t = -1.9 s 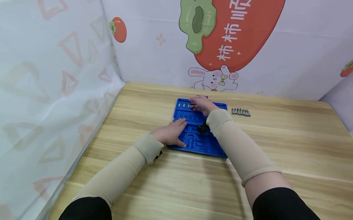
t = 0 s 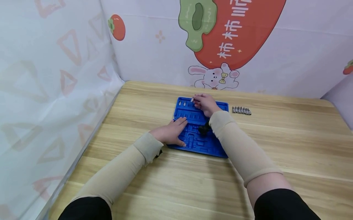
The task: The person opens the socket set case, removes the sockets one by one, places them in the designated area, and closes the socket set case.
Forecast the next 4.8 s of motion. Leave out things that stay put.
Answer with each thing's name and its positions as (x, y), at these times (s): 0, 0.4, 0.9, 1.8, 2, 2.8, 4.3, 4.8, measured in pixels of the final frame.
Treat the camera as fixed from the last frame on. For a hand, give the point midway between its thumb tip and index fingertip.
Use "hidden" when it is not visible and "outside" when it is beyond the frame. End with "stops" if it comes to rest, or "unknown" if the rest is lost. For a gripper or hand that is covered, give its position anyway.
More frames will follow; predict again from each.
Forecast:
small silver socket: (192, 100) (198, 99) (210, 101) (245, 104) (251, 105) (254, 112) stops
right hand: (194, 96) (200, 95) (211, 96) (244, 99) (251, 101) (253, 109) (254, 105) (225, 98)

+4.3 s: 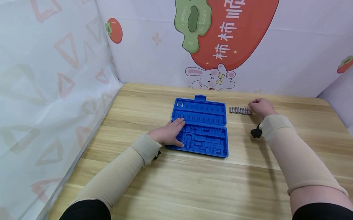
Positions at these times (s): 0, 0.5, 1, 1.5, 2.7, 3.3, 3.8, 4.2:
small silver socket: (183, 105) (183, 105) (183, 105) (183, 105) (181, 106) (182, 105) (182, 103) (195, 102)
right hand: (250, 105) (222, 98) (195, 100) (183, 101) (180, 102) (182, 100) (183, 99) (196, 97)

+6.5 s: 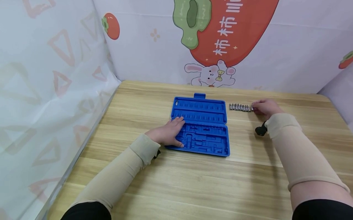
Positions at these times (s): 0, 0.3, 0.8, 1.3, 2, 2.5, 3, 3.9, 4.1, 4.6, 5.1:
small silver socket: (176, 103) (176, 103) (176, 103) (176, 103) (176, 103) (176, 103) (177, 104) (177, 101) (177, 102) (177, 102) (187, 102)

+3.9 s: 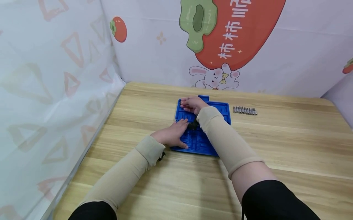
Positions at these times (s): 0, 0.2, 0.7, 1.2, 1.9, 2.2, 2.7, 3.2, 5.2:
small silver socket: (181, 103) (181, 104) (181, 103) (191, 104) (219, 103) (229, 103) (245, 103) (262, 109) hidden
right hand: (181, 101) (180, 102) (182, 100) (192, 99) (220, 97) (229, 98) (246, 99) (262, 106) (254, 108)

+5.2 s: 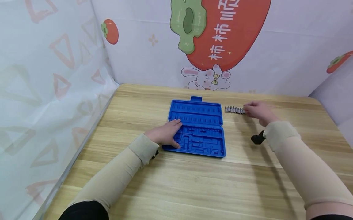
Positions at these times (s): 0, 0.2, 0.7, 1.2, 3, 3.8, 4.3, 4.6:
blue plastic socket set case: (195, 127) (195, 127) (195, 127) (194, 126) (197, 121) stops
left hand: (182, 135) (182, 136) (183, 125) (176, 99) (178, 120) (196, 127) stops
right hand: (244, 108) (229, 123) (222, 133) (222, 132) (222, 109) (198, 127) stops

